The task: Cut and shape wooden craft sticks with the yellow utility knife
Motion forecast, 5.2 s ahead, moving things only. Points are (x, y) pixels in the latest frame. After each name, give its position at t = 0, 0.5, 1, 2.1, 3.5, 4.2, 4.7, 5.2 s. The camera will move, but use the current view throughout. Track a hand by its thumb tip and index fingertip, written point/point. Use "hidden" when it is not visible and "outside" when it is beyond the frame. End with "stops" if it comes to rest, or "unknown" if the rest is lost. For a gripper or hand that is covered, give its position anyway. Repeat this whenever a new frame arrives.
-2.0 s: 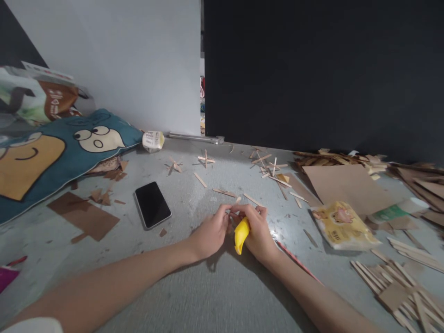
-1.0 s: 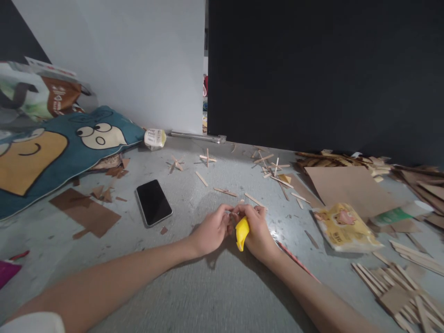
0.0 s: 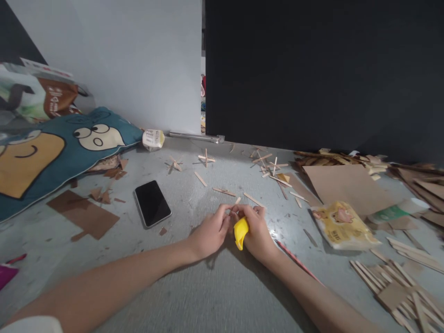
yellow utility knife: (241, 230) (242, 229) (249, 225) (248, 235) (243, 233) (267, 233) (254, 232) (253, 232)
wooden craft stick: (234, 204) (235, 204) (237, 203) (234, 210) (222, 207) (218, 200) (223, 201) (226, 200)
left hand: (233, 216)/(235, 212) (237, 214)/(236, 213) (236, 211)/(239, 210) (235, 207)/(232, 212) (220, 195)/(214, 208) (227, 202)/(221, 208) (231, 211)/(229, 205) (230, 215)/(230, 206)
right hand: (236, 214)/(232, 216) (235, 214)/(234, 218) (237, 209)/(237, 214) (240, 215)/(237, 218) (232, 215)/(232, 222) (254, 215)/(242, 208) (239, 217)/(234, 211) (238, 218)/(232, 211)

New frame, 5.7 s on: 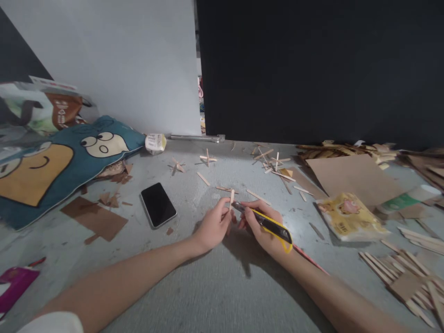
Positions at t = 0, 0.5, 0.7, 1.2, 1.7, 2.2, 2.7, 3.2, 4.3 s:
yellow utility knife: (264, 222) (264, 221) (263, 221) (262, 226) (260, 230) (258, 231) (266, 217) (274, 224) (249, 231)
right hand: (244, 208)/(241, 209) (244, 207)/(241, 208) (244, 207)/(241, 207) (241, 211)/(237, 209) (240, 214)/(238, 212) (239, 215)/(237, 213) (244, 205)/(241, 207) (256, 203)/(248, 203) (238, 212)/(235, 214)

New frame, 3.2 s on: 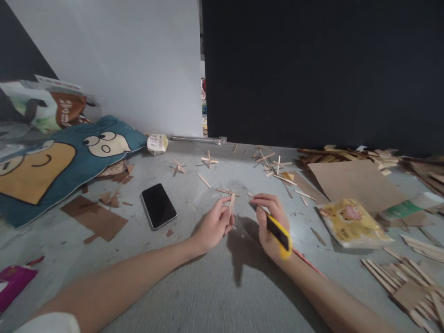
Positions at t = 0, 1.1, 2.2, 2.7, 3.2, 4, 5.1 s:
yellow utility knife: (275, 228) (250, 235) (267, 233) (261, 238) (264, 235) (269, 228) (250, 228)
left hand: (236, 207)/(236, 201) (234, 210)/(235, 203) (237, 209)/(232, 207) (239, 211)/(231, 209) (238, 212)/(232, 209) (237, 210)/(231, 207) (236, 203)/(230, 207)
right hand: (258, 207)/(249, 207) (239, 215)/(236, 217) (248, 216)/(244, 213) (244, 222)/(238, 215) unknown

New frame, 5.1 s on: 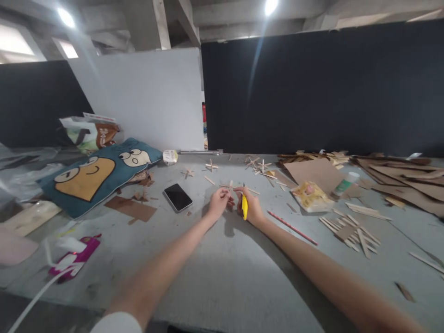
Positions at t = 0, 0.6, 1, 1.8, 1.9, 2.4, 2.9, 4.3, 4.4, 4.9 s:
wooden craft stick: (230, 189) (235, 193) (237, 196) (236, 198) (235, 197) (235, 198) (235, 197) (233, 196) (232, 194) (231, 192)
left hand: (234, 191)/(230, 195) (235, 193)/(233, 200) (236, 195)/(235, 202) (237, 198)/(237, 202) (237, 198)/(236, 201) (236, 200)/(237, 201) (236, 201)/(236, 201) (233, 200)/(232, 196) (235, 197)/(232, 195) (240, 195)/(237, 197)
right hand: (234, 196)/(232, 193) (237, 195)/(245, 193) (235, 197)/(245, 194) (238, 198)/(245, 193) (237, 198)/(244, 194) (237, 198)/(244, 193) (237, 198)/(243, 193) (238, 201)/(243, 194) stops

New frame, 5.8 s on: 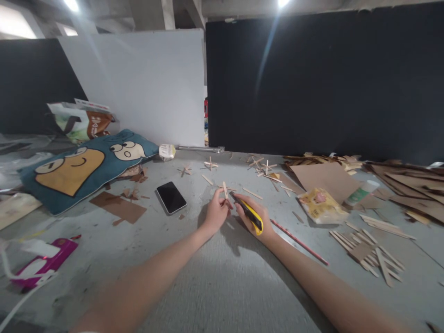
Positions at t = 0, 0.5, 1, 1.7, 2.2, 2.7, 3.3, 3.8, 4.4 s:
yellow utility knife: (248, 212) (247, 214) (247, 214) (251, 210) (245, 214) (251, 212) (255, 203) (253, 204) (258, 204)
right hand: (237, 206)/(233, 198) (235, 207)/(231, 201) (235, 208)/(233, 203) (239, 202)/(240, 194) (233, 207)/(233, 201) (237, 204)/(236, 203) (244, 198)/(240, 195) (242, 198)/(238, 196) (247, 197)/(244, 194)

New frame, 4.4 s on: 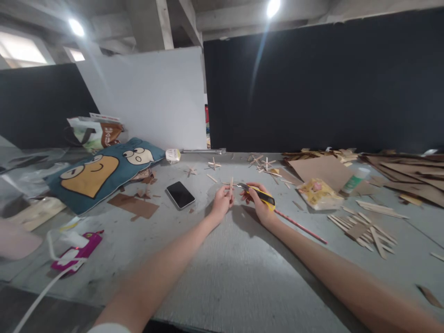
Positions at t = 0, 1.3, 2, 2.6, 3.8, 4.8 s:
wooden craft stick: (231, 184) (229, 188) (236, 194) (240, 200) (244, 198) (247, 198)
left hand: (235, 188)/(233, 191) (230, 191)/(230, 195) (237, 196)/(235, 200) (239, 202)/(242, 203) (244, 204)/(246, 204) (244, 203)/(246, 206)

